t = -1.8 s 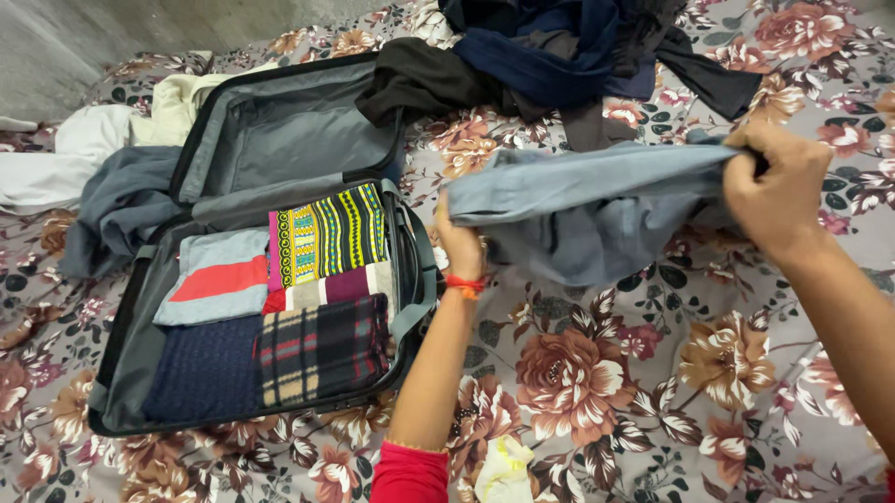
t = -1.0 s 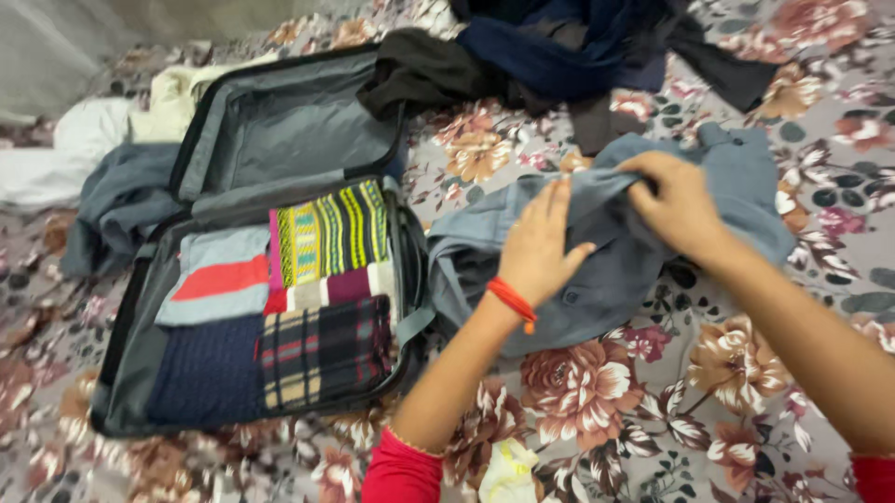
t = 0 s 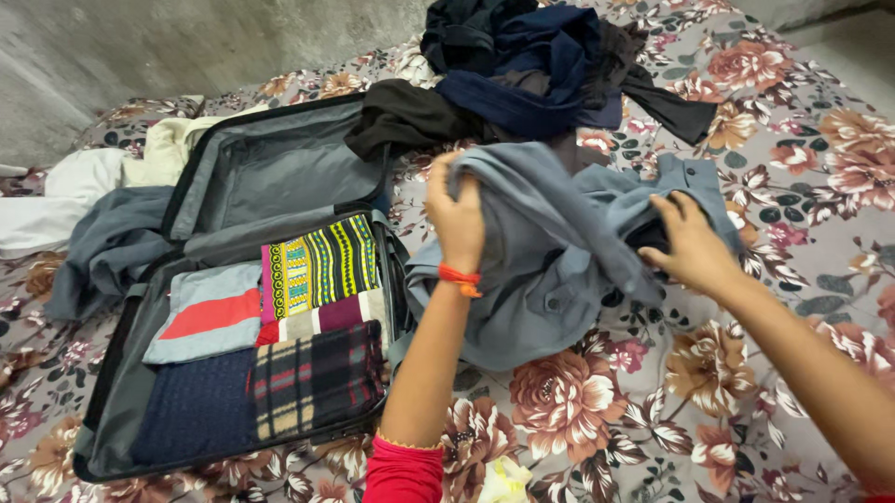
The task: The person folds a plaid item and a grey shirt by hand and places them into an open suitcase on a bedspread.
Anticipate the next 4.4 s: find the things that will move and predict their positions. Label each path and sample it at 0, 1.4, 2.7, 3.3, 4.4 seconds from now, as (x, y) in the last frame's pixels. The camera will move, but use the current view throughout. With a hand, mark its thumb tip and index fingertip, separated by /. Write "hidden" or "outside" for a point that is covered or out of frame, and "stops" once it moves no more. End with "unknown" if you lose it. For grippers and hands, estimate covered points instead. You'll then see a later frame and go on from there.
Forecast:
grey long-sleeved shirt: (566, 258) (600, 275) (613, 255) (630, 275) (608, 251)
left hand: (471, 171)/(464, 160) (530, 329)/(538, 309) (479, 233)/(474, 190) (497, 236)/(481, 206) (499, 202)/(492, 199)
right hand: (643, 248)/(659, 194) (726, 307)/(712, 292) (743, 221)/(771, 193) (584, 255)/(586, 220) (653, 221)/(662, 201)

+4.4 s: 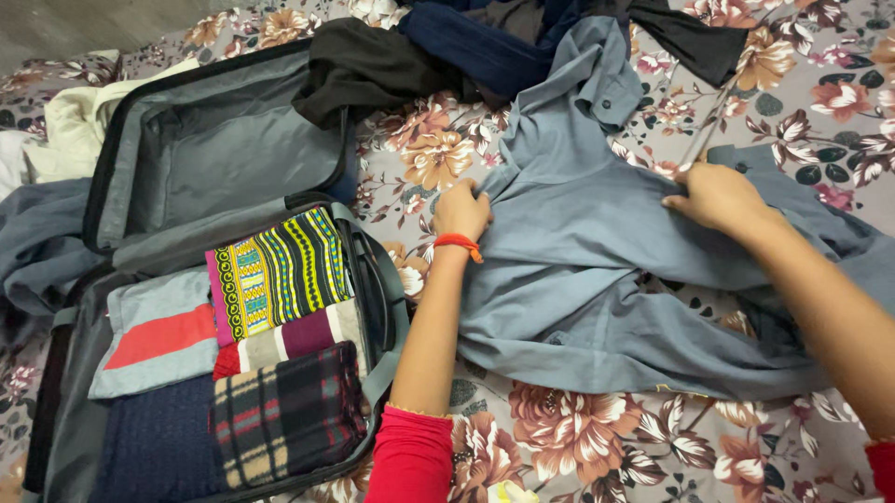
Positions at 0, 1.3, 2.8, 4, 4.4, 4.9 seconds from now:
grey long-sleeved shirt: (615, 245) (602, 214) (602, 241) (656, 237) (659, 246) (650, 258)
left hand: (483, 195)/(474, 190) (542, 297)/(514, 246) (593, 416)/(590, 347) (754, 353)/(738, 344) (765, 290)/(760, 277) (707, 148)/(712, 127)
right hand: (666, 204)/(675, 177) (630, 227)/(622, 187) (731, 274)/(717, 229) outside (838, 250)/(858, 233) (784, 148)/(797, 145)

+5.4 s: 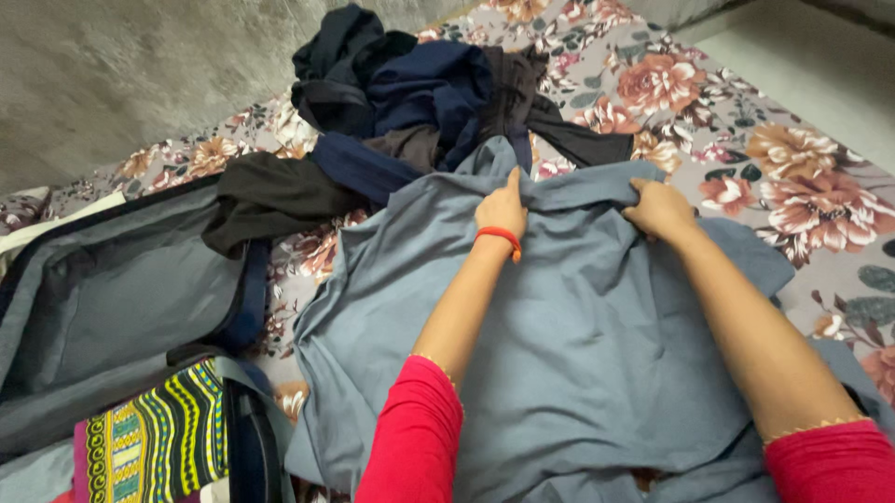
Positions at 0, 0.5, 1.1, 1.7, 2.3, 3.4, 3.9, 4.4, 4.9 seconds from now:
grey long-sleeved shirt: (552, 335) (545, 329) (547, 313) (546, 323) (536, 339) (542, 337) (531, 337) (546, 335) (546, 330)
left hand: (524, 211)/(513, 171) (518, 214)/(514, 202) (527, 220)/(508, 164) (495, 272)/(455, 241) (588, 348)/(542, 306) (742, 420)/(733, 388) (731, 409)/(728, 397) (719, 427)/(725, 389) (737, 446)/(738, 406)
right hand: (627, 215)/(637, 185) (623, 216)/(622, 201) (574, 198)/(593, 145) (561, 262)/(559, 228) (579, 326)/(580, 286) (858, 393)/(858, 359) (783, 311)/(801, 304) (863, 326)/(890, 324) (853, 324)/(856, 302)

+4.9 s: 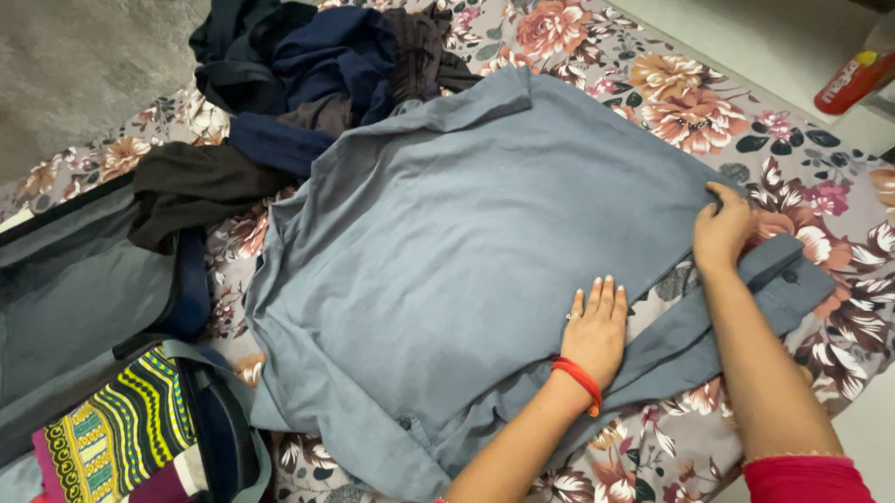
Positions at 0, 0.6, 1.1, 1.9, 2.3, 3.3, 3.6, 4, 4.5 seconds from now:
grey long-sleeved shirt: (475, 265) (492, 260) (467, 271) (420, 302) (430, 234) stops
left hand: (620, 317)/(618, 286) (516, 381)/(490, 339) (440, 499)/(428, 437) outside/(373, 487) outside (41, 433)/(4, 414) (35, 431)/(2, 413) (24, 427)/(7, 414) (21, 432)/(5, 418)
right hand: (710, 204)/(710, 185) (544, 304)/(543, 271) (473, 413)/(460, 369) (410, 494)/(394, 456) (298, 477)/(270, 447) (147, 354)/(146, 311) (155, 351)/(146, 316) (161, 346)/(157, 310) (154, 349)/(145, 316)

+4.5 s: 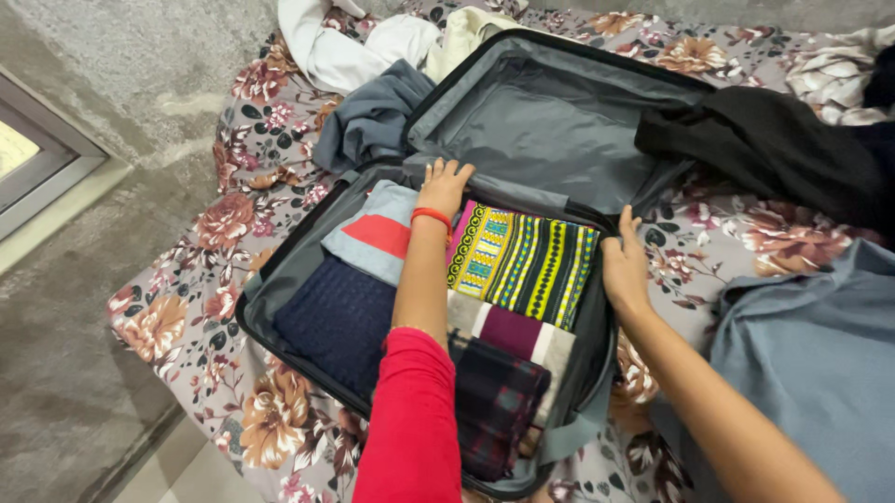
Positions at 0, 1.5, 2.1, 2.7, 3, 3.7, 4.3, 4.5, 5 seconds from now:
grey long-sleeved shirt: (811, 370) (811, 370) outside outside outside outside outside outside outside
left hand: (466, 186)/(470, 169) (682, 427)/(667, 360) (752, 390)/(727, 340) (809, 323)/(816, 283) (725, 275)/(734, 267) (730, 466)/(712, 407) (713, 420)/(683, 398) (695, 405)/(677, 395) outside/(760, 488)
right hand: (611, 238)/(629, 205) (680, 469)/(686, 413) outside outside outside outside outside outside outside

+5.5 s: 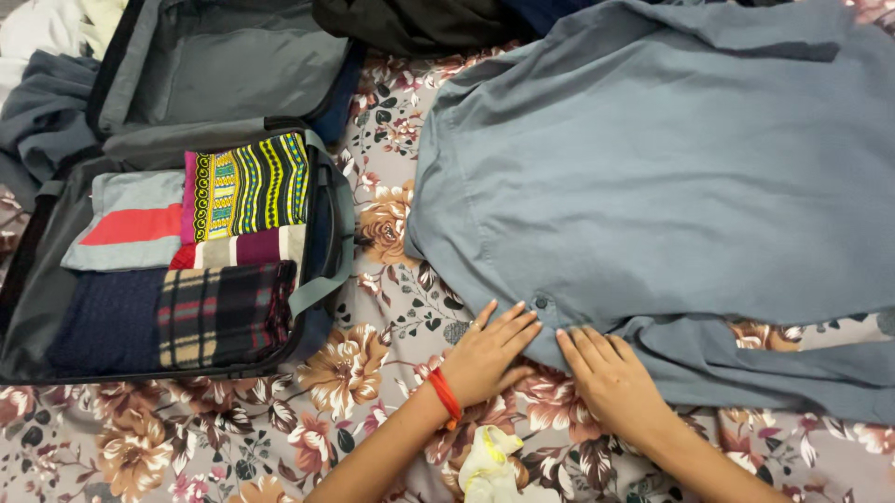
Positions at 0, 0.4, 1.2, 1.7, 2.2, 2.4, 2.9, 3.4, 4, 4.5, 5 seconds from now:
grey long-sleeved shirt: (657, 189) (665, 197) (695, 194) (689, 195) (683, 195) (680, 197) (655, 202) (607, 222) (582, 213) (591, 205) (588, 201)
left hand: (533, 378)/(537, 325) (514, 362)/(530, 346) (561, 392)/(584, 375) (540, 395)/(565, 380) (520, 377)/(543, 359) (505, 377)/(528, 361) (508, 384)/(513, 363) (474, 345)/(468, 327) (407, 199)/(398, 191) (447, 140)/(429, 147) (418, 132)/(417, 135)
right hand: (580, 377)/(563, 329) (572, 406)/(544, 362) (682, 381)/(658, 360) (696, 347)/(691, 334) (678, 344)/(676, 330) (679, 366)/(669, 330) (631, 356)/(623, 320) (490, 360)/(484, 326) (463, 329)/(457, 288) (463, 320)/(449, 284) (457, 320)/(447, 278)

